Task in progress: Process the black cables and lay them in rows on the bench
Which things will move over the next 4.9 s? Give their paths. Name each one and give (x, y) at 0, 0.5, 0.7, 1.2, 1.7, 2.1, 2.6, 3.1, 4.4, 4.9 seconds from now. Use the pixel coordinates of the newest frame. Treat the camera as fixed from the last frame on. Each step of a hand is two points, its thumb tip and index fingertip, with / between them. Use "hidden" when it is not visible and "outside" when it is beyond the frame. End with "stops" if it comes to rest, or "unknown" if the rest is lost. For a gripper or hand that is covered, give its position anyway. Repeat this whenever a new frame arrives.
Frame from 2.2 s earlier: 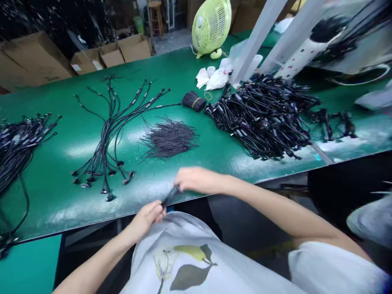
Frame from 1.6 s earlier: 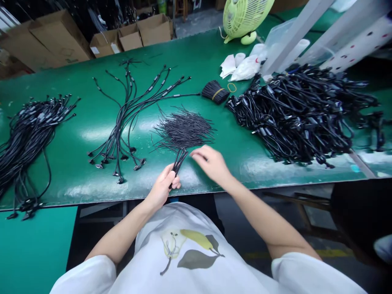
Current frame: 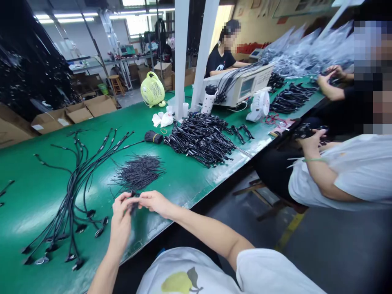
black cable: (133, 204) (138, 222) (142, 201) (140, 202) (151, 204) (144, 202) (149, 199) (165, 206) hidden hidden
left hand: (135, 207)/(140, 203) (137, 210)/(141, 215) (145, 212)/(143, 202) (143, 205)/(147, 203) (154, 209)/(158, 217) (144, 206)/(155, 213) (152, 202)/(157, 210) (164, 209)/(168, 221) (163, 222)/(165, 217) (76, 221)/(73, 215)
right hand: (140, 198)/(141, 204) (145, 211)/(147, 212) (144, 204)/(147, 209) (152, 196)/(151, 194) (147, 188)/(144, 193) (151, 192)/(141, 187) (144, 192)/(156, 191) (155, 185)/(156, 183) unknown

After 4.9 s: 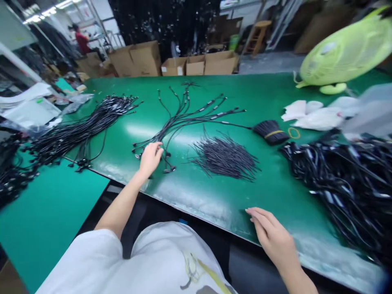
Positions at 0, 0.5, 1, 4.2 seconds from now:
left hand: (163, 152)/(163, 147) (163, 141)/(163, 139) (165, 133)/(164, 132) (166, 184)/(171, 184)
right hand: (254, 220)/(245, 213) (206, 194)/(200, 195) (187, 177)/(181, 179) unknown

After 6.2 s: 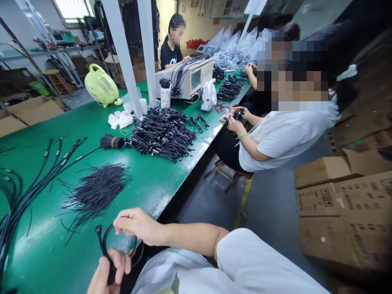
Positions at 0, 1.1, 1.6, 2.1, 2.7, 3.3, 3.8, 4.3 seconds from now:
black cable: (107, 245) (108, 258) (113, 281) (105, 270) (83, 245) (110, 273) hidden hidden
right hand: (112, 224)/(119, 232) (90, 278)/(91, 269) (82, 258)/(93, 254) (90, 231)/(100, 240) (99, 259)/(96, 254) (113, 271)/(119, 258) unknown

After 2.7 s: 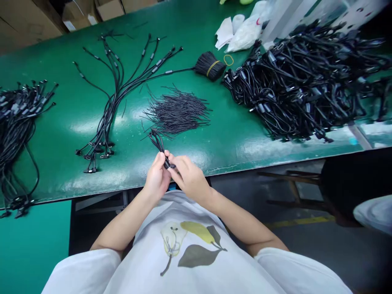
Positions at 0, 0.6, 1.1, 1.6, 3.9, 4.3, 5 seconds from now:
black cable: (161, 150) (173, 182) hidden hidden (149, 159) (170, 178) (182, 171)
left hand: (165, 152)/(168, 156) (176, 179)/(173, 189) unknown
right hand: (170, 168)/(167, 163) (177, 184)/(181, 178) unknown

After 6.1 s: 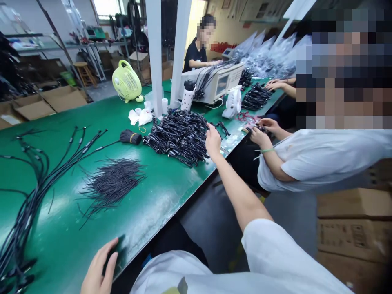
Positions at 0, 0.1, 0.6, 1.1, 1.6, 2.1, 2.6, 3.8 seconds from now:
black cable: hidden hidden hidden outside outside (99, 243) (48, 269) (104, 254)
left hand: (116, 254)/(117, 241) (111, 258)/(114, 245) (11, 242)/(3, 240) outside/(3, 233) outside (83, 260)/(99, 260) (3, 283)/(21, 259) (89, 258)/(105, 270)
right hand: (204, 132)/(203, 128) (202, 130)/(203, 128) (167, 178)/(161, 179) (100, 219)/(93, 225) (58, 144)/(63, 141) (103, 241)/(115, 228) (112, 219)/(105, 200) (104, 228)/(110, 234)

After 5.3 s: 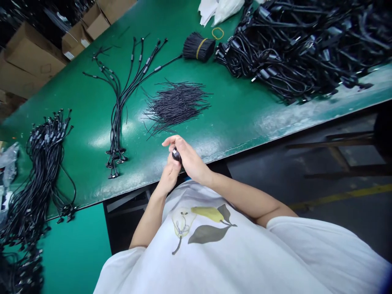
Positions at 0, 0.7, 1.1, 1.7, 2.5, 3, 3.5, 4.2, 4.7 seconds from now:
black cable: (176, 156) (188, 183) (190, 177) (171, 154) (177, 165) (181, 179) (179, 158) (176, 131) (187, 137)
left hand: (180, 163)/(184, 166) (190, 190)/(186, 196) (190, 181)/(186, 187) (171, 158)/(175, 166) (182, 160)/(185, 167) (189, 170)/(185, 177) (187, 159)/(191, 161) (172, 127)/(180, 124) unknown
right hand: (178, 137)/(164, 146) (196, 185)/(199, 183) (194, 181)/(197, 178) (214, 99)/(213, 101) (181, 163)/(184, 162) (186, 177)/(194, 172) (185, 160)/(189, 159) (177, 133)/(178, 130) (187, 139)/(190, 140)

